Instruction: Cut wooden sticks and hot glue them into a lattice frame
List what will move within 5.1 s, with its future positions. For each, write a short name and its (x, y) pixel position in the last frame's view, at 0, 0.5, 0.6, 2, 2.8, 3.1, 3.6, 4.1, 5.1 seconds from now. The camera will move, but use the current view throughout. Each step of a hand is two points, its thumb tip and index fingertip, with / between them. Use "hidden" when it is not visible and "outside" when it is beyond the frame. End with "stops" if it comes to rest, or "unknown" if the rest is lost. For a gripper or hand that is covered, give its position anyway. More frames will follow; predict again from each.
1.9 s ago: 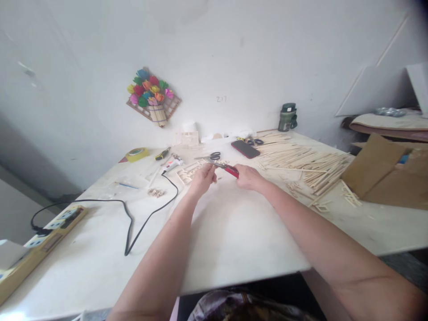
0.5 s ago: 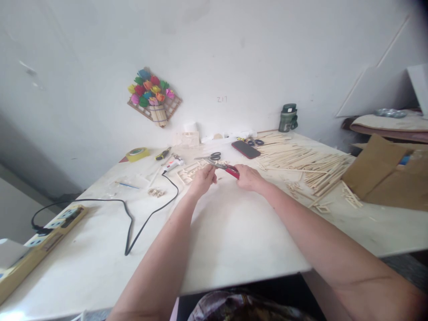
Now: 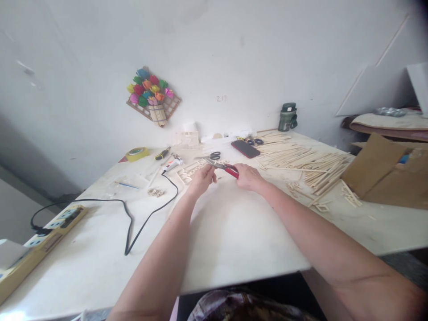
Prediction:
left hand: (215, 168)/(218, 172) (216, 168)/(218, 174) (219, 168)/(220, 174) (220, 169)/(221, 176) (219, 170)/(222, 175) (218, 170)/(219, 176) (216, 168)/(220, 171) (207, 161)/(216, 175) (216, 167)/(219, 171)

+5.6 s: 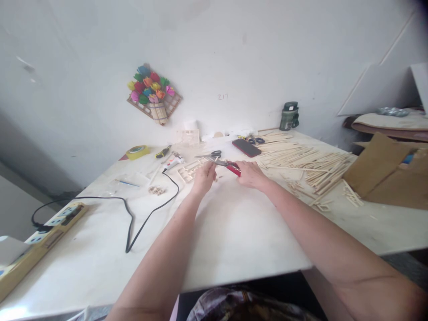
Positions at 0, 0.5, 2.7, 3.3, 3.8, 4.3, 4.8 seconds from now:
red-handled shears: (229, 166) (229, 165) (228, 169) (229, 169) (229, 170) (242, 156) (241, 165)
right hand: (239, 176)/(234, 165) (239, 177)/(233, 166) (235, 176)/(234, 166) (235, 177)/(234, 167) (235, 175)/(237, 168) (248, 167)/(252, 158) (239, 173)/(251, 166)

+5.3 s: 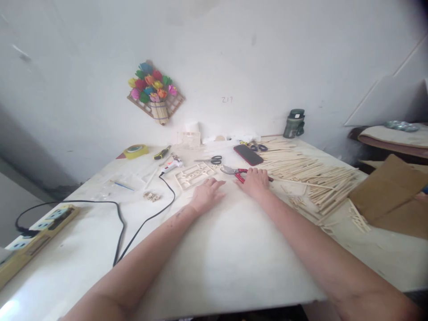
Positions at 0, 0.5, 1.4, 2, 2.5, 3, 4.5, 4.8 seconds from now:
red-handled shears: (240, 173) (239, 175) (230, 172) (224, 176) (222, 177) (231, 172) (232, 175) (230, 177)
short wooden stick: hidden hidden (216, 184) (214, 186) (214, 188) (217, 189) (209, 178) (207, 178)
left hand: (226, 194)/(224, 183) (219, 185)/(226, 182) (214, 182)/(219, 174) (210, 177)/(217, 170) (211, 177)/(219, 172) (211, 178)/(216, 178) (205, 177)/(211, 190) (204, 176)/(208, 189)
right hand: (235, 180)/(250, 173) (235, 180)/(250, 173) (223, 187)/(224, 180) (214, 191)/(217, 181) (215, 192)/(217, 184) (221, 185)/(223, 177) (239, 189)/(236, 177) (239, 191)/(234, 178)

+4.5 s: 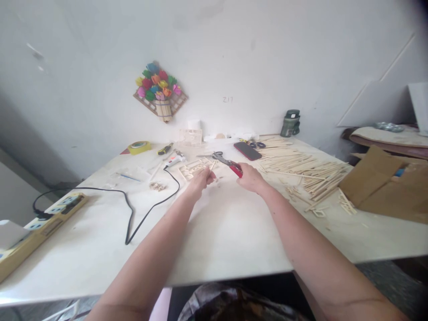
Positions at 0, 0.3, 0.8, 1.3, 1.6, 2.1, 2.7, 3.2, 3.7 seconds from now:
red-handled shears: (233, 166) (231, 168) (228, 171) stops
right hand: (240, 178)/(236, 169) (240, 180)/(235, 170) (238, 182)/(233, 171) (237, 182)/(233, 171) (237, 182)/(233, 171) (237, 184)/(233, 174) (235, 186)/(234, 179) stops

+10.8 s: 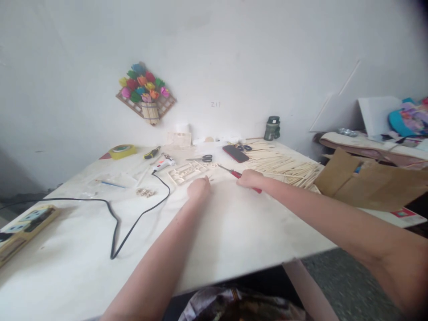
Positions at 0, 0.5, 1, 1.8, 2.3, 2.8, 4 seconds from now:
red-handled shears: (237, 175) (237, 170) (232, 177) (228, 178) (227, 179) stops
right hand: (237, 184)/(243, 183) (239, 179)/(242, 175) (238, 189)/(237, 188) (234, 191)/(235, 190) (232, 191)/(234, 190) (228, 191)/(231, 190) (228, 191)/(229, 190)

